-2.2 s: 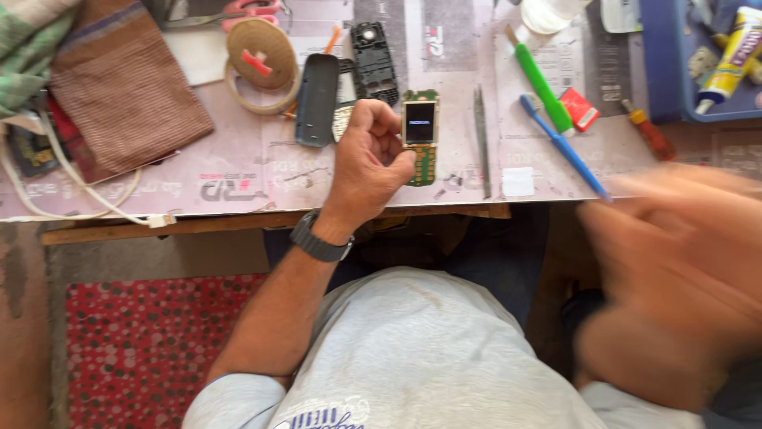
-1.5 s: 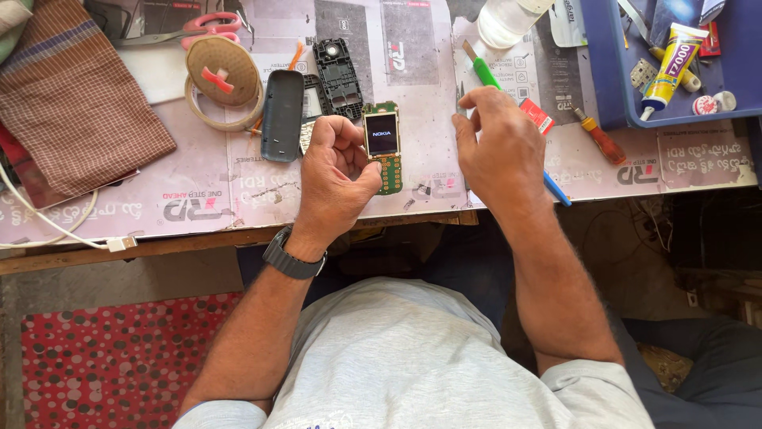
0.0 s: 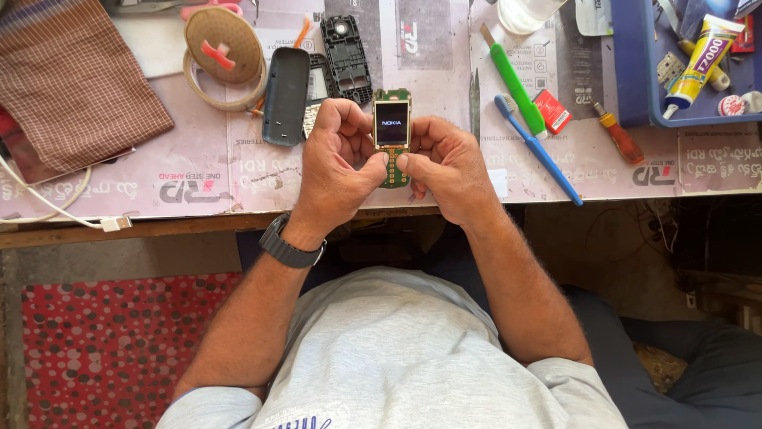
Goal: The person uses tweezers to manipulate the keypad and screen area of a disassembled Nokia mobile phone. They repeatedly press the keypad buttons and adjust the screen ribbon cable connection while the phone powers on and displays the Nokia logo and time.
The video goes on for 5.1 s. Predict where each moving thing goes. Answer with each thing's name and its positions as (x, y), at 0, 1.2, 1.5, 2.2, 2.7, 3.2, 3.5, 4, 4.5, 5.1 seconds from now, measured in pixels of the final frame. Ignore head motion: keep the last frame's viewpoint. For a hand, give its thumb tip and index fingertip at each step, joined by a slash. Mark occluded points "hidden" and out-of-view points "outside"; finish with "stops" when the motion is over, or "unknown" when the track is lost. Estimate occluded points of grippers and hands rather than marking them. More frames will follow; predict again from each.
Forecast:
metal tweezers: (475, 117) (475, 117) (475, 117) (475, 117) (475, 117) (475, 117) (518, 141) (445, 211) (447, 199) (449, 196)
left hand: (387, 155)/(366, 122) (390, 157)/(371, 121) (385, 159)/(370, 117) (394, 158)/(379, 104) (394, 151)/(373, 91) (398, 149)/(375, 86) (392, 154)/(369, 88) (393, 155)/(370, 90) stops
right hand: (400, 161)/(395, 137) (402, 161)/(397, 138) (402, 161)/(396, 139) (403, 162)/(397, 139) (430, 141)/(436, 117) (494, 124)/(515, 83) (514, 113)/(499, 87) (449, 215)/(444, 193) (462, 210)/(456, 172) (456, 199)/(462, 167)

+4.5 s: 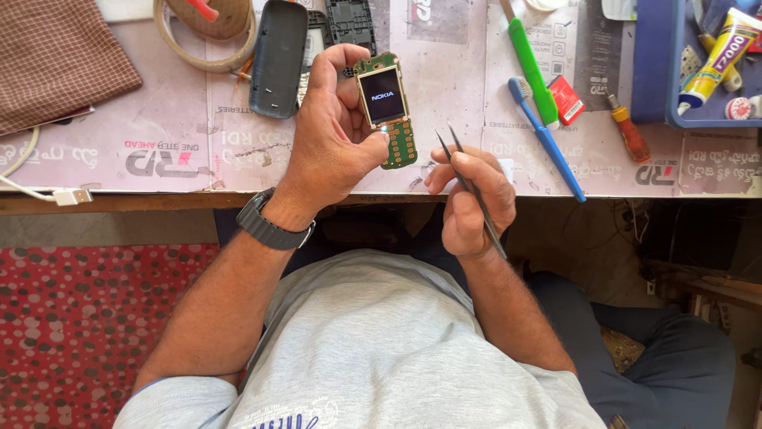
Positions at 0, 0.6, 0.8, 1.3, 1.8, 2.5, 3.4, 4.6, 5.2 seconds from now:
metal tweezers: (474, 194) (474, 188) (471, 189) (460, 194) (468, 195) (466, 194) (459, 196) (441, 198) (441, 203)
right hand: (465, 196)/(462, 154) (457, 183)/(467, 148) (449, 177)/(462, 149) (425, 175)/(441, 162) (431, 173)/(448, 161) (433, 172)/(448, 166) (426, 173)/(441, 169) (414, 170)/(429, 172) (414, 169)/(428, 172)

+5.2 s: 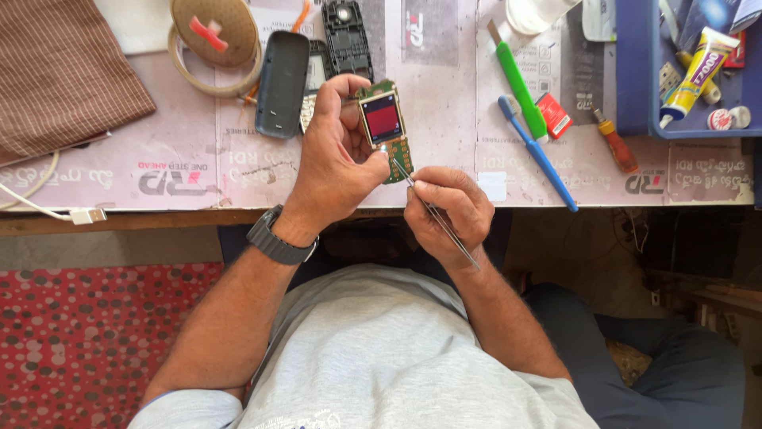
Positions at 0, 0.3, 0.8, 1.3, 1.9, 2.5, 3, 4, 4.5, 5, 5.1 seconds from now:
green Nokia phone circuit board with screen: (385, 131) (383, 126) (381, 127) (382, 126) (383, 126) (381, 126) (380, 124) (376, 120) stops
left hand: (387, 150)/(370, 86) (387, 146)/(368, 83) (385, 147)/(367, 85) (386, 147)/(368, 86) (387, 146)/(366, 84) (386, 146)/(366, 83) (385, 143)/(365, 81) (385, 138)/(355, 77) stops

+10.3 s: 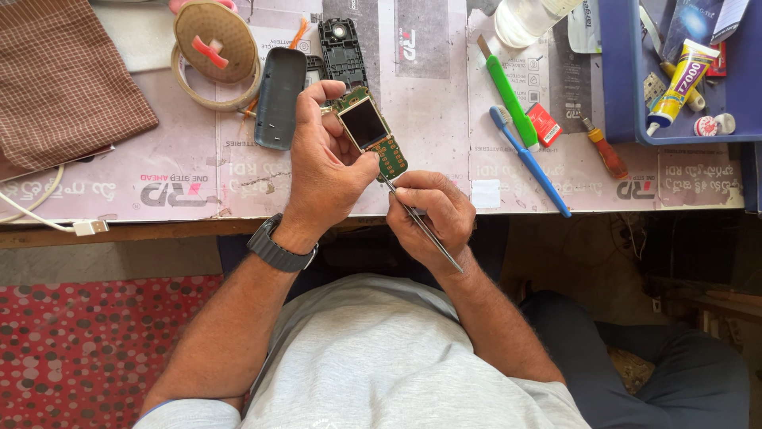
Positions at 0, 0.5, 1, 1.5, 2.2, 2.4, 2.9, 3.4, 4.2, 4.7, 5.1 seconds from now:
metal tweezers: (423, 224) (426, 217) (428, 217) (440, 202) (437, 203) (437, 201) (445, 198) (432, 218) (433, 221) (432, 217) (445, 216)
right hand: (391, 188)/(404, 191) (398, 186)/(413, 189) (401, 185)/(416, 188) (409, 171)/(425, 171) (407, 169)/(420, 173) (408, 168)/(422, 172) (410, 168)/(425, 169) (404, 184)/(419, 187) (404, 187)/(419, 193) (405, 186)/(421, 189) (413, 184)/(430, 187)

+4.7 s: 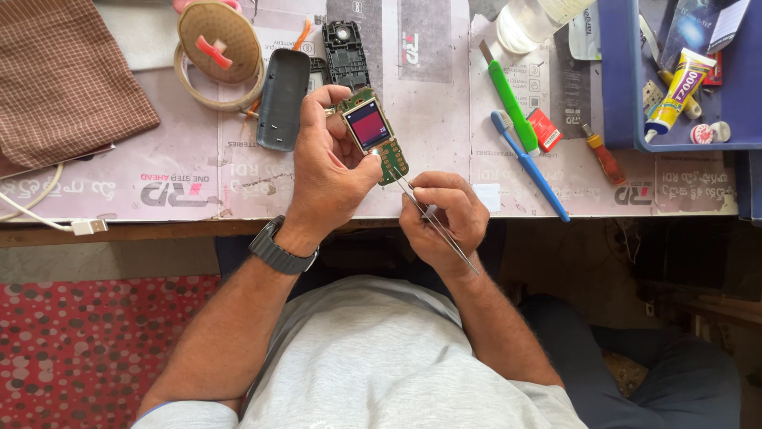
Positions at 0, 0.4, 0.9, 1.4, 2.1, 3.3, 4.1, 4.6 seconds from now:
right hand: (406, 189)/(423, 193) (414, 188)/(431, 192) (413, 186)/(431, 191) (414, 185)/(430, 190) (397, 197)/(412, 200) stops

